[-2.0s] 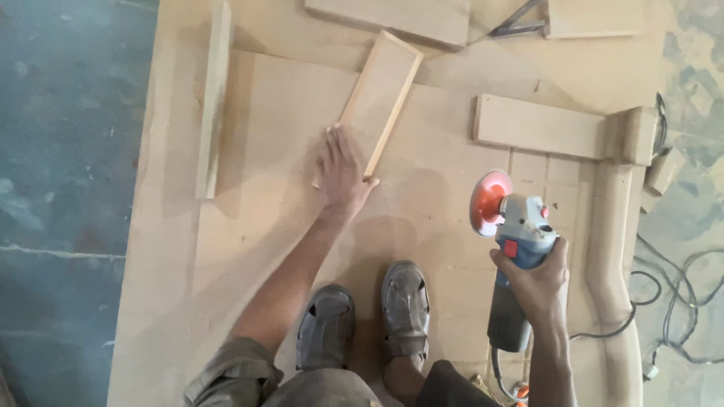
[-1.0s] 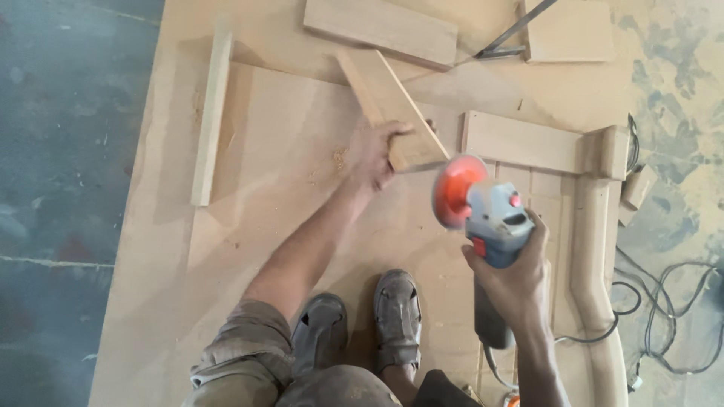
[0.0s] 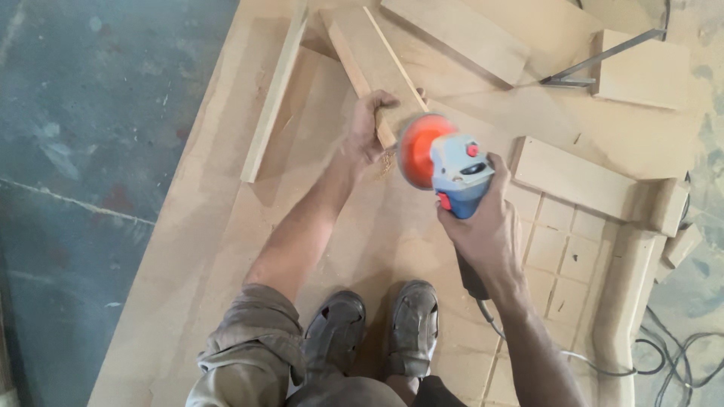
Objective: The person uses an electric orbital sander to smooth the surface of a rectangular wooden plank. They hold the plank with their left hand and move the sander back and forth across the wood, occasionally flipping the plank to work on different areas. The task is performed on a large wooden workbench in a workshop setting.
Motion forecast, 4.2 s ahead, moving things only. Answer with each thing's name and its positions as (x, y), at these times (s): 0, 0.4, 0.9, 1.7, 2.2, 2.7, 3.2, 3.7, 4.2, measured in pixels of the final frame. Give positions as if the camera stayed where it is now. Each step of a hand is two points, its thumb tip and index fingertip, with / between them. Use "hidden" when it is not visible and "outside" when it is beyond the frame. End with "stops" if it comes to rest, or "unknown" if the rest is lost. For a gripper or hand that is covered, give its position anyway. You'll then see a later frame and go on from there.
beveled rectangular wooden plank: (373, 74) (379, 83) (387, 104) (376, 96) stops
blue and gray electric sander with orange disc: (460, 189) (490, 202) (452, 188) (463, 198) (456, 198) (482, 198) (449, 206) (474, 203) (468, 211)
left hand: (393, 99)/(421, 95) (389, 104)/(417, 98) (376, 95)/(396, 94) (385, 108)/(413, 101) (387, 115)/(414, 108) (386, 116)/(413, 109) (389, 114)/(413, 109) (388, 120)/(416, 114) (387, 125)/(414, 118)
right hand: (441, 204)/(493, 152) (467, 211)/(525, 170) (437, 208)/(486, 155) (444, 212)/(494, 165) (442, 215)/(486, 168) (463, 215)/(511, 173) (434, 224)/(479, 176) (456, 215)/(498, 177) (448, 225)/(493, 186)

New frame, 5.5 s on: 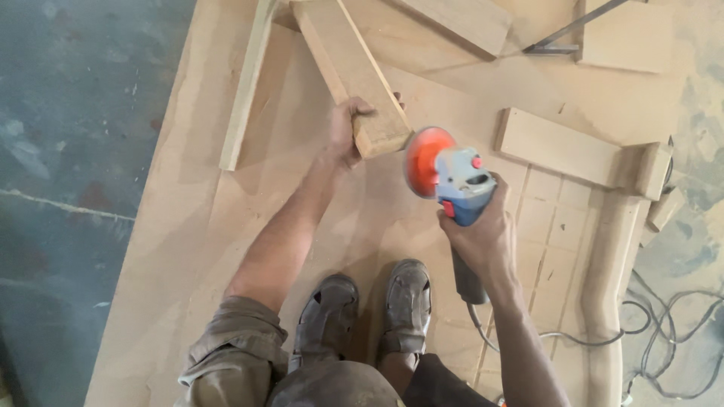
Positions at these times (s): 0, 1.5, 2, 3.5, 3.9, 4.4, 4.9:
beveled rectangular wooden plank: (352, 75) (345, 80) (350, 77) (359, 74) (362, 85) (359, 81) (362, 88)
blue and gray electric sander with orange disc: (463, 199) (450, 200) (423, 206) (492, 229) (481, 218) (435, 204) (486, 211)
right hand: (442, 213)/(491, 171) (431, 215)/(477, 173) (408, 224)/(450, 178) (463, 241)/(517, 211) (452, 228)/(512, 184) (416, 221)/(461, 170) (460, 222)/(511, 188)

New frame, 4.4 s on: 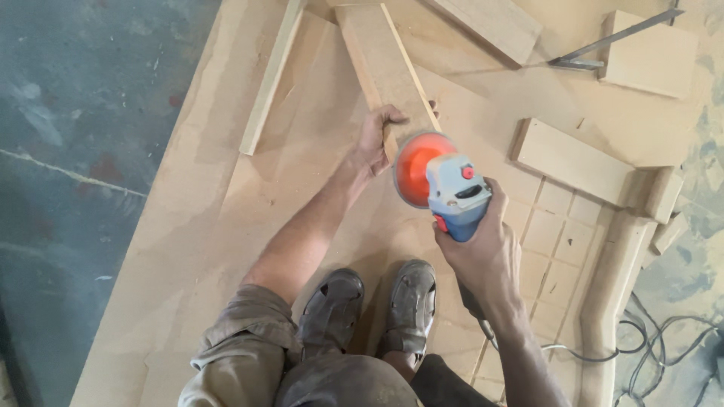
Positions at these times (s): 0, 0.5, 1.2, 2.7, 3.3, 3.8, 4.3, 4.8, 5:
beveled rectangular wooden plank: (387, 79) (390, 86) (397, 95) (411, 98) (417, 97) (415, 96) (406, 103) (413, 106) (415, 105)
blue and gray electric sander with orange disc: (458, 208) (506, 219) (475, 239) (525, 234) (540, 226) (476, 244) (515, 237) (550, 241) (554, 253)
left hand: (402, 116)/(431, 107) (402, 120)/(430, 109) (412, 115)/(439, 111) (418, 101)/(448, 100) (420, 100)/(453, 98) (423, 109)/(453, 109) (423, 118)/(449, 116) (425, 121)/(452, 119) (422, 103)/(447, 107)
right hand: (437, 224)/(487, 176) (478, 228)/(533, 199) (448, 250)/(514, 205) (491, 239)/(560, 210) (504, 229)/(573, 202) (452, 262)/(516, 211) (484, 244)/(549, 207) (517, 246)/(579, 227) (515, 257)/(589, 233)

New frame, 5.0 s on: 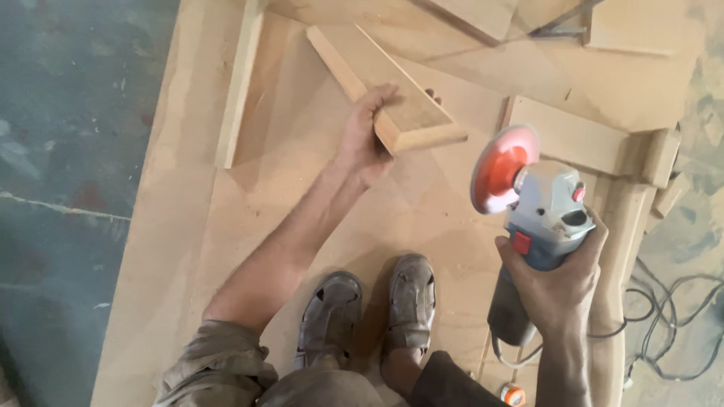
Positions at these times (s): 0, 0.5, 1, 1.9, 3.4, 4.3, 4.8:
blue and gray electric sander with orange disc: (543, 232) (464, 214) (537, 217) (484, 227) (516, 234) (525, 227) (524, 224)
left hand: (391, 86)/(420, 88) (390, 78)/(426, 83) (394, 92)/(423, 89) (399, 105)/(426, 102) (388, 96)/(419, 91) (391, 99)/(423, 97) (390, 106)/(420, 102)
right hand: (503, 240)/(577, 207) (435, 233)/(510, 180) (496, 226)/(570, 194) (457, 247)/(519, 201) (478, 247)/(548, 211) (489, 233)/(556, 200) (489, 234)/(552, 204)

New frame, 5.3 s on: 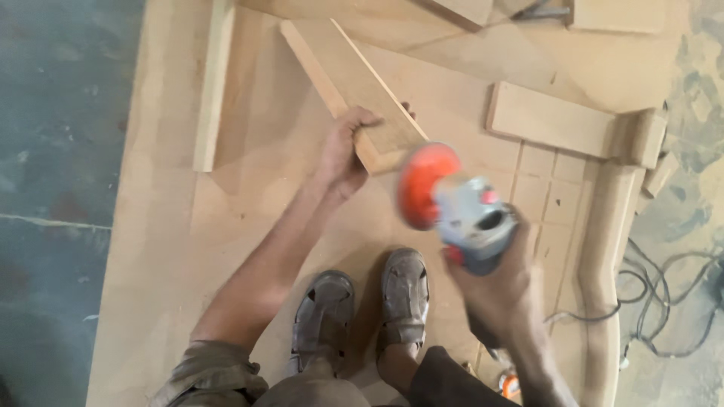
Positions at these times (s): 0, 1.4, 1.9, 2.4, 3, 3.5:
beveled rectangular wooden plank: (353, 95) (349, 92) (349, 99) (345, 97) (341, 96) (374, 129)
blue and gray electric sander with orange disc: (472, 231) (432, 243) (458, 235) (484, 232) (491, 228) (507, 238)
left hand: (374, 120)/(405, 111) (373, 142)/(389, 108) (373, 142)/(388, 108) (367, 143)/(383, 107) (363, 149)/(381, 114) (331, 141)/(335, 120)
right hand: (446, 253)/(504, 206) (418, 263)/(463, 212) (435, 251)/(489, 208) (457, 246)/(507, 210) (463, 241)/(509, 214) (480, 244)/(521, 227)

